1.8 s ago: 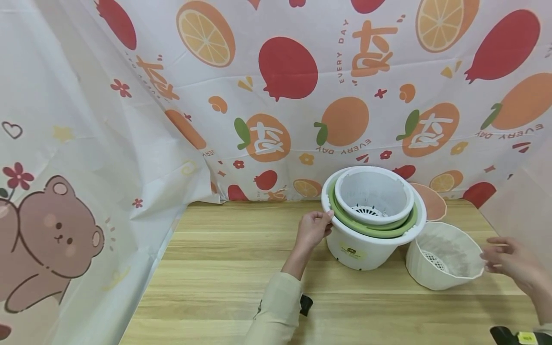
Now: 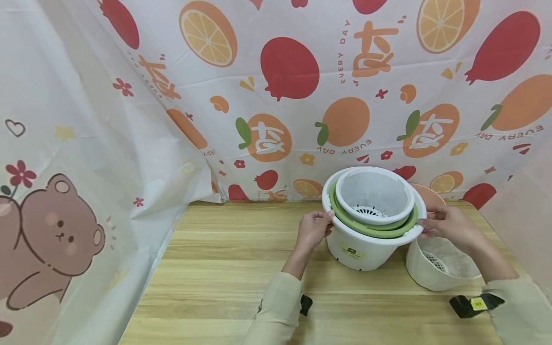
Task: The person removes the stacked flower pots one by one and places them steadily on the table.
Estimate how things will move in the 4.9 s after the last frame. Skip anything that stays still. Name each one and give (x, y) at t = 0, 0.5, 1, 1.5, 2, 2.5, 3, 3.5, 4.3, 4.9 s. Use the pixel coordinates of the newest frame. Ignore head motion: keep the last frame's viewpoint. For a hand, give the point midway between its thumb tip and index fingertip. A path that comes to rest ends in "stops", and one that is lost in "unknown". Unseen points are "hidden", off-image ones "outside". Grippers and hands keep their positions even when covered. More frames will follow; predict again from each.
left hand: (319, 215) (319, 215) (308, 208) (307, 197) (320, 195) (326, 196) (329, 196) (330, 197) stops

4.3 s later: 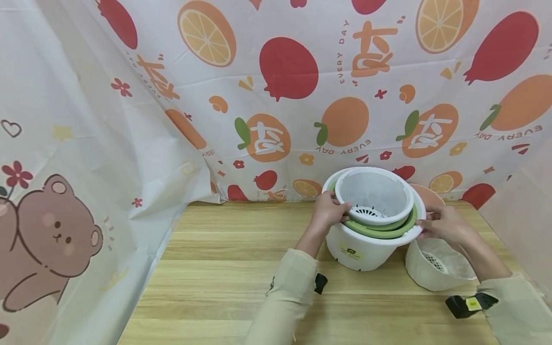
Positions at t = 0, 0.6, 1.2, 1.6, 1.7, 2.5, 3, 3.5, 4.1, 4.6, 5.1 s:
small white plastic flower pot: (374, 198) (374, 198) (375, 199) (375, 198) (374, 198) (375, 198) (375, 197) (376, 196) (376, 195) (380, 185) (380, 176)
left hand: (330, 200) (331, 201) (336, 207) (335, 209) (334, 210) (335, 209) (335, 208) (334, 206) (334, 205) (334, 194) (331, 188)

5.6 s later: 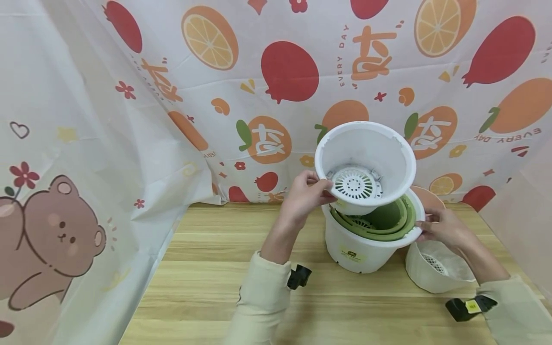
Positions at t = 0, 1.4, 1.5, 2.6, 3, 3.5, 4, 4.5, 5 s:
small white plastic flower pot: (365, 169) (289, 170) (287, 174) (288, 208) (291, 212) (293, 210) stops
left hand: (316, 181) (246, 183) (244, 186) (254, 218) (257, 221) (260, 220) (264, 217) (263, 214) (261, 213)

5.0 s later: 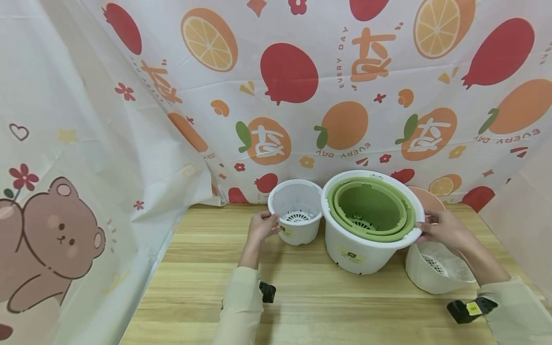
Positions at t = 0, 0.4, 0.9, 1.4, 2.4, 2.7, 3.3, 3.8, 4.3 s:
left hand: (261, 214) (258, 210) (260, 207) (270, 202) (306, 198) (313, 196) (323, 197) (329, 200) (334, 207)

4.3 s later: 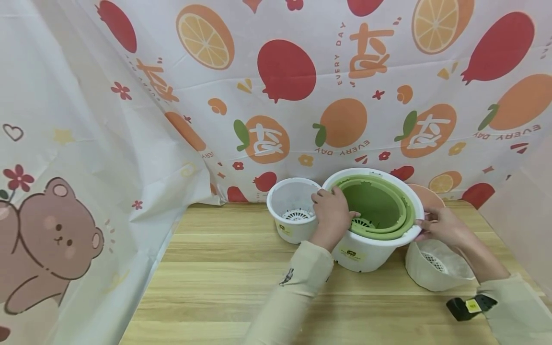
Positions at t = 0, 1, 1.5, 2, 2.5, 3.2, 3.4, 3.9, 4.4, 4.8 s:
left hand: (333, 206) (321, 200) (322, 202) (324, 206) (325, 206) (324, 205) stops

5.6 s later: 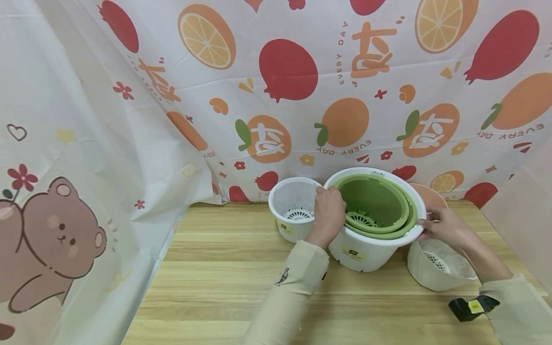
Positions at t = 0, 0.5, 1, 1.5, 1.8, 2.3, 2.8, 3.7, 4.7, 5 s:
green plastic flower pot: (372, 205) (372, 203) (370, 200) (370, 199) (371, 200) (374, 199) (375, 194) (369, 177) (310, 184) (291, 189)
left hand: (323, 200) (322, 198) (320, 195) (320, 195) (320, 194) (321, 193) (322, 187) (309, 171) (252, 184) (236, 191)

